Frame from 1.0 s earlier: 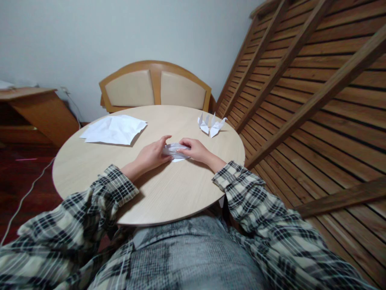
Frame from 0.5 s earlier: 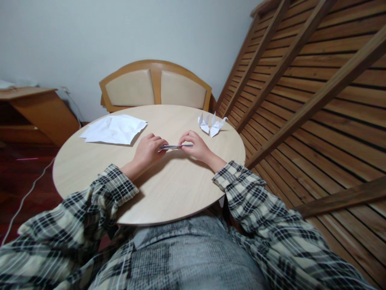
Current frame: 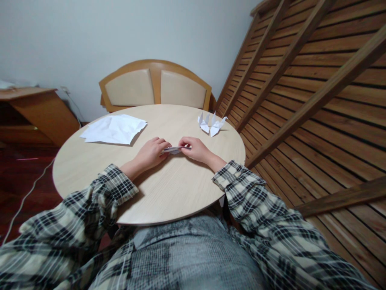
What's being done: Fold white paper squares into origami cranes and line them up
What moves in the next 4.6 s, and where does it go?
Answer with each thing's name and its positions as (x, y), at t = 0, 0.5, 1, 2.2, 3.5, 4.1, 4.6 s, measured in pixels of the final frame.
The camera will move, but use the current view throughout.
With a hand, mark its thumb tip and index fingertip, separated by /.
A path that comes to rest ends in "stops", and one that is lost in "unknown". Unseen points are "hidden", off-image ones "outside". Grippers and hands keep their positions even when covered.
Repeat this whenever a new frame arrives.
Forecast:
left hand: (170, 153)/(171, 151) (174, 158)/(171, 158) (171, 157)/(171, 156) (169, 155)/(175, 157) (169, 154)/(175, 154) (175, 158)/(174, 154) (173, 158)/(174, 154)
right hand: (182, 150)/(180, 150) (179, 160)/(180, 158) (179, 156)/(181, 156) (184, 155)/(180, 158) (186, 152)/(180, 153) (185, 152)/(178, 154) (178, 156)/(176, 156)

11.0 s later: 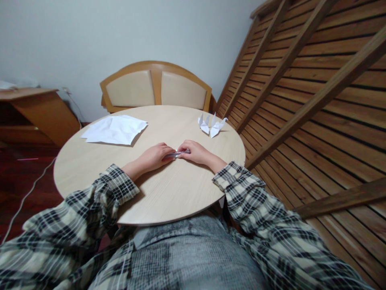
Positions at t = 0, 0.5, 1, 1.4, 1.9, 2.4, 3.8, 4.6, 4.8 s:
partly folded white paper crane: (177, 154) (177, 153) (175, 155) (175, 153) (176, 134) (173, 133) (170, 123) (174, 124) (174, 124)
left hand: (174, 158)/(176, 157) (172, 155)/(175, 156) (170, 153)/(170, 157) (171, 150)/(171, 148) (164, 138)/(160, 138) (180, 144)/(178, 144) (168, 126)/(167, 130) (171, 127)/(168, 130) (171, 127)/(167, 126)
right hand: (178, 156)/(178, 155) (180, 156)/(177, 154) (179, 154)/(178, 155) (179, 153)/(180, 154) (183, 140)/(184, 141) (179, 140)/(180, 140) (173, 131)/(174, 129) stops

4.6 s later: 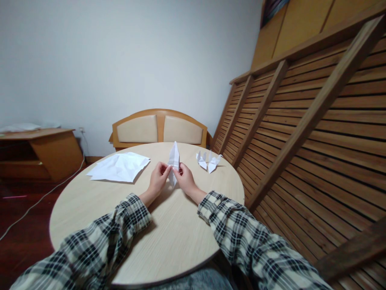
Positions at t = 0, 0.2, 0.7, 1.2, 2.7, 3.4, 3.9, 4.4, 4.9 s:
partly folded white paper crane: (174, 164) (174, 164) (174, 165) (174, 167) (173, 172) (175, 174) (174, 173) (175, 169) (175, 166)
left hand: (171, 167)/(168, 169) (171, 167)/(168, 165) (172, 167)/(172, 169) (173, 166)/(170, 172) (175, 169)/(175, 176) (179, 174)/(180, 181) (176, 170)/(176, 179) (178, 172)/(176, 185) (180, 174)/(176, 184)

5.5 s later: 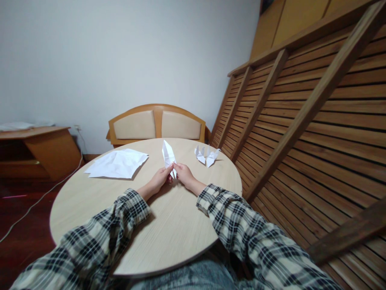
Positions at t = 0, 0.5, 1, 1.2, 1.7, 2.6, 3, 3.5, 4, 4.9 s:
partly folded white paper crane: (169, 160) (166, 165) (171, 169) (172, 171) (173, 174) (174, 168) stops
left hand: (175, 165)/(173, 176) (168, 161)/(168, 168) (174, 166)/(175, 172) (175, 169)/(177, 175) (175, 173)/(175, 179) (177, 170)/(177, 173) (176, 172)/(175, 169) stops
right hand: (171, 162)/(170, 171) (167, 167)/(170, 176) (170, 162)/(173, 171) (172, 161)/(174, 170) (173, 164)/(176, 167) (176, 164)/(178, 155) (175, 165)/(177, 155) (174, 168)/(174, 160) stops

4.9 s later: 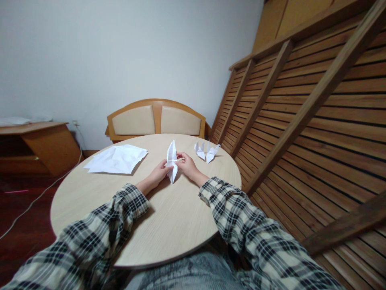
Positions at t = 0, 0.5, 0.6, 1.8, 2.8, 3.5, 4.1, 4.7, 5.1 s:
left hand: (175, 168)/(174, 162) (177, 170)/(176, 164) (176, 170)/(176, 165) (170, 165)/(171, 164) (168, 162)/(169, 163) (168, 161)/(169, 164) (169, 161)/(168, 164) (169, 162)/(169, 165) (173, 163)/(173, 165)
right hand: (175, 163)/(174, 156) (173, 162)/(173, 159) (173, 163)/(173, 161) (174, 166)/(166, 165) (171, 167)/(164, 168) (173, 158)/(178, 154) (171, 156)/(172, 166) (171, 160)/(173, 167) (173, 159)/(175, 166)

